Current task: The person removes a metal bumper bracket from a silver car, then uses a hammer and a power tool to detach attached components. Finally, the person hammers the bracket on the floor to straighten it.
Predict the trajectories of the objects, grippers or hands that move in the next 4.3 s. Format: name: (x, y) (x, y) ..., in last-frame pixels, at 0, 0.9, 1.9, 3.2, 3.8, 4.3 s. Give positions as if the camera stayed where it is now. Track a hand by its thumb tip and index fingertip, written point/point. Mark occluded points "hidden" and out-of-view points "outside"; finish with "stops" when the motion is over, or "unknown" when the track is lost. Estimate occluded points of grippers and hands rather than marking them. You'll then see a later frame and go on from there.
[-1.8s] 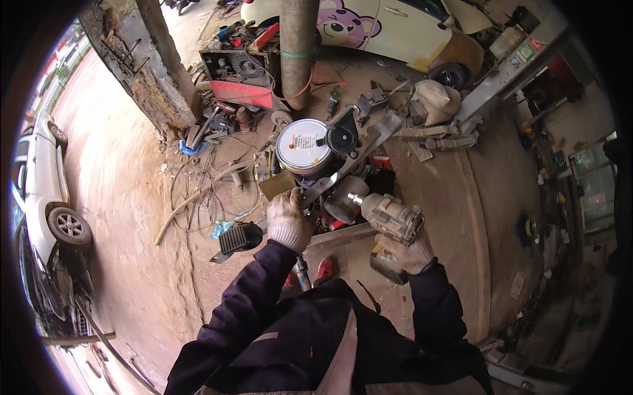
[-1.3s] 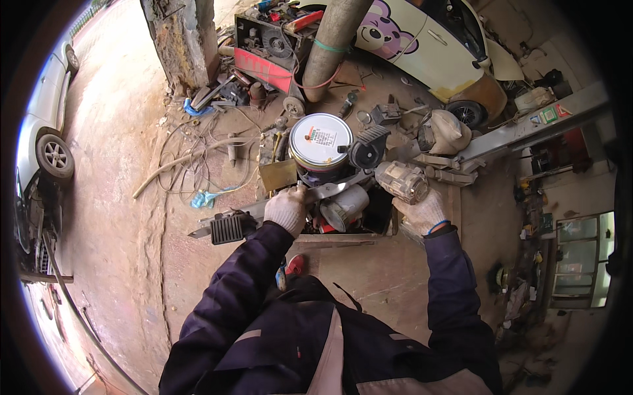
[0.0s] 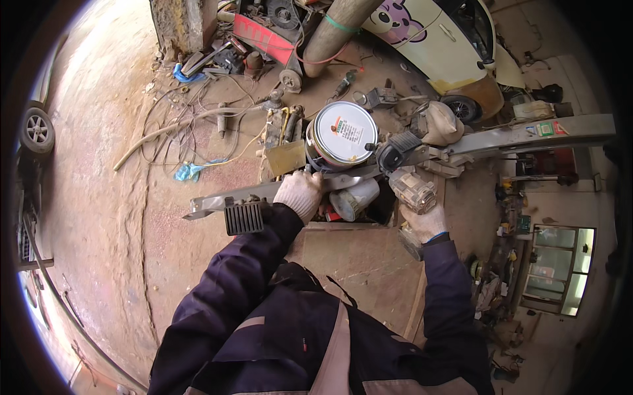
cordless impact wrench: (413, 190) (409, 222) (372, 262) (352, 278) (331, 283) (335, 289)
long gray metal bracket: (331, 184) (324, 180) (324, 178) (310, 184) (310, 184) (318, 179)
small chrome socket: hidden (386, 193) (357, 239) (336, 253) (319, 255) (325, 263)
left hand: (315, 191)/(311, 185) (311, 189)/(307, 181) (329, 192)/(317, 170) (286, 174)/(274, 165) (267, 148)/(263, 129) (295, 194)/(296, 173)
right hand: (402, 207)/(408, 194) (391, 234)/(400, 217) (359, 275)/(363, 261) (338, 289)/(343, 277) (317, 293)/(324, 284) (314, 300)/(320, 293)

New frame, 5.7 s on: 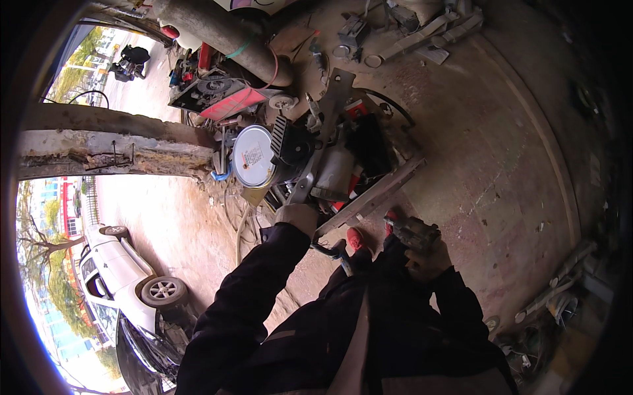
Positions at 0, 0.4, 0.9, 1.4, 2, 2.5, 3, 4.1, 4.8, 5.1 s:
cordless impact wrench: (415, 235) (420, 225) (421, 221) (411, 226) (372, 258) (395, 262) (377, 262) (397, 272) (387, 275) (389, 272)
small chrome socket: (389, 220) (390, 215) (388, 214) (370, 221) (336, 254) hidden hidden hidden hidden hidden
small chrome socket: hidden hidden hidden (327, 239) hidden hidden hidden (352, 252) (343, 254) (344, 252)
left hand: (309, 219)/(305, 222) (311, 219)/(307, 223) (316, 223)/(312, 224) (323, 244)/(324, 240) (323, 248)/(341, 245) (320, 220)/(331, 221) (317, 238)/(328, 240) (332, 243)/(356, 242) (325, 249)/(344, 237) (322, 250)/(339, 235)
right hand: (411, 262)/(410, 255) (415, 255)/(413, 244) (419, 250)/(415, 242) (400, 255)/(396, 233) (365, 282)/(360, 261) (384, 282)/(380, 261) (368, 280)/(367, 261) (383, 285)/(386, 275) (374, 287)/(374, 276) (377, 282)/(377, 273)

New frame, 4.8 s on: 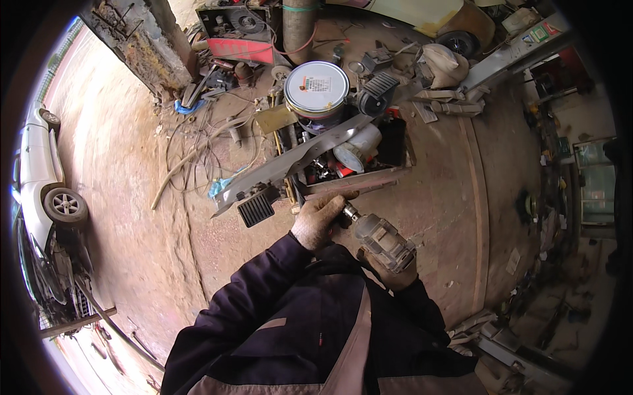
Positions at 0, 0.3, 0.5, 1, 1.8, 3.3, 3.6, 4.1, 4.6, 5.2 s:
cordless impact wrench: (384, 243) (382, 243) (380, 244) (371, 246) (406, 161) (405, 133) (407, 133) (407, 133) (408, 138) (406, 147)
long gray metal bracket: (314, 148) (314, 148) (314, 148) (314, 148) (332, 140) stops
small chrome socket: (350, 211) (349, 211) (348, 210) (349, 211) (379, 134) hidden hidden hidden hidden (378, 123)
left hand: (341, 198)/(354, 197) (338, 198)/(350, 193) (336, 198)/(350, 191) (342, 204)/(354, 196) (330, 154)/(320, 131) (327, 147)/(324, 143) (327, 146)/(325, 142) stops
right hand: (367, 253)/(370, 241) (366, 251)/(369, 241) (366, 255)/(374, 240) (363, 251)/(374, 232) (391, 176)/(397, 156) (385, 145)/(388, 147) (387, 141)/(389, 142) (389, 145)/(386, 148) (390, 149)/(388, 152) (389, 156)/(385, 157)

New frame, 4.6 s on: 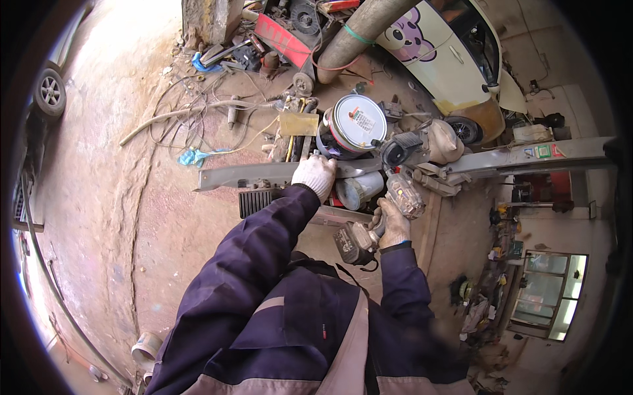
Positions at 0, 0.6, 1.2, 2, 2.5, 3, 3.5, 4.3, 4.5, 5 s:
cordless impact wrench: (403, 197) (397, 203) (391, 206) (387, 226) (329, 228) (302, 233) (270, 214) (246, 200) (247, 199) (256, 206)
long gray metal bracket: (334, 169) (333, 170) (320, 169) (320, 169) (320, 169) (320, 169) (316, 160) (321, 159) (319, 158) (324, 158)
black car horn: (400, 150) (400, 150) (394, 150) (408, 125) (238, 139) (287, 153) (272, 106) (271, 107) (272, 107) (283, 111)
black car horn: (256, 202) (256, 202) (256, 202) (256, 202) (256, 202) (256, 202) (258, 150) (263, 155) (264, 155) (265, 162)
small chrome socket: hidden (383, 173) (377, 183) (370, 196) (302, 200) (281, 190) (260, 181) hidden hidden hidden
left hand: (328, 172)/(327, 167) (334, 175)/(333, 164) (373, 181)/(375, 169) (351, 157)/(351, 148) (201, 181)/(200, 172) (240, 166)/(239, 159) (236, 99)/(234, 106) (239, 105)/(232, 113) (241, 104)/(235, 111) (251, 103)/(249, 113)
right hand: (384, 200)/(380, 201) (380, 205)/(375, 204) (375, 212)/(376, 202) (368, 235)/(369, 226) (313, 243)/(317, 223) (292, 247)/(289, 231) (271, 225)/(272, 216) (254, 214)/(264, 209) (256, 214)/(264, 209) (262, 220)/(266, 214)

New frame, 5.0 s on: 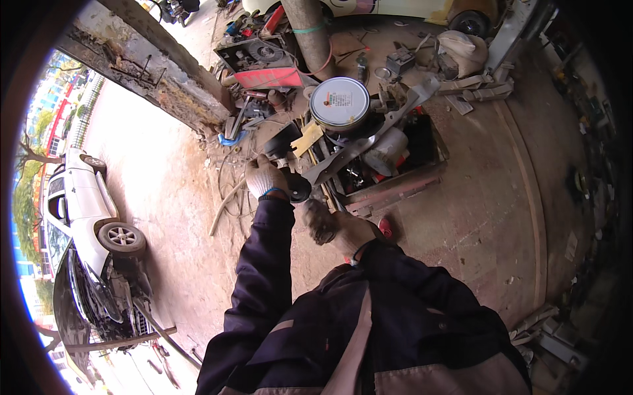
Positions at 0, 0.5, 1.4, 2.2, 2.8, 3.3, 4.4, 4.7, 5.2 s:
cordless impact wrench: (319, 221) (347, 204) (317, 222) (338, 222) (389, 217) (419, 235) (439, 225) (443, 222) (431, 227)
black car horn: (282, 141) (244, 158) (244, 186) (229, 189) (218, 229) (245, 263) (300, 235) (301, 260) (331, 277)
black car horn: (296, 187) (272, 190) (276, 202) (266, 214) (257, 260) (274, 289) (289, 280) (306, 298) hidden
small chrome socket: hidden hidden (299, 197) (310, 202) (358, 194) (397, 215) (423, 210) (419, 216) (415, 223)
left hand: (259, 153)/(266, 159) (239, 175)/(245, 175) (245, 201)/(251, 196) (234, 205)/(242, 208) (218, 251)/(229, 252) (243, 277)/(249, 278) (279, 246)/(280, 247) (296, 269)/(295, 272) (327, 283)/(326, 285)
right hand: (330, 230)/(332, 223) (342, 221)/(342, 209) (331, 229)/(328, 212) (345, 214)/(332, 216) (377, 234)/(376, 218) (409, 250)/(413, 241) (427, 239)/(431, 236) (435, 235)/(437, 236) (432, 237)/(431, 230)

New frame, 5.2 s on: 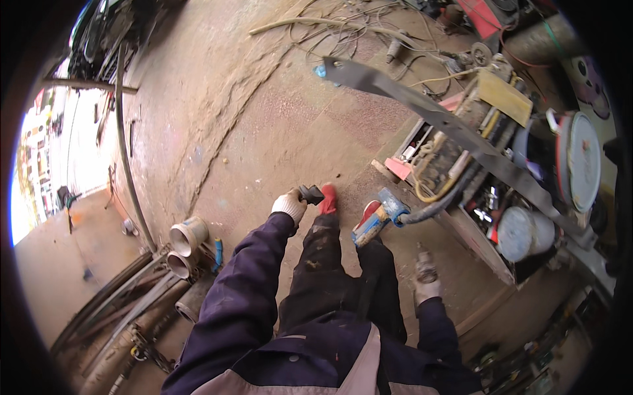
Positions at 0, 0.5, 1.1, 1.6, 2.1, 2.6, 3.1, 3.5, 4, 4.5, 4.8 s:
cordless impact wrench: (425, 268) (395, 273) (387, 267) (369, 261) (410, 285) (492, 292) (509, 164) hidden hidden hidden hidden
long gray metal bracket: (470, 141) (470, 141) (470, 141) (470, 141) (468, 140) (225, 122) (249, 231) (250, 235) (247, 215) (186, 207) (146, 197)
black car horn: (312, 195) (335, 178) (330, 168) (327, 174) (324, 181) (324, 181) (324, 181) (324, 181) (324, 181) hidden hidden
small chrome socket: (420, 247) (393, 248) (384, 244) hidden hidden hidden hidden hidden hidden hidden hidden
left hand: (302, 199)/(299, 196) (332, 183)/(330, 182) (330, 178)/(327, 173) (383, 182)/(399, 156) (440, 157)/(427, 143) (226, 290)/(216, 289) (240, 336)/(242, 331) (223, 317)/(235, 315) (189, 315)/(198, 303) (166, 290)/(143, 285) (128, 264)/(109, 261)
right hand: (416, 276)/(422, 268) (403, 266)/(400, 263) (380, 273)/(391, 262) (370, 271)/(381, 266) (406, 297)/(415, 287) (490, 309)/(508, 290) (526, 187)/(529, 160) (507, 181)/(513, 152) (160, 263)/(168, 250) (120, 199)/(129, 205) (93, 184)/(103, 188)

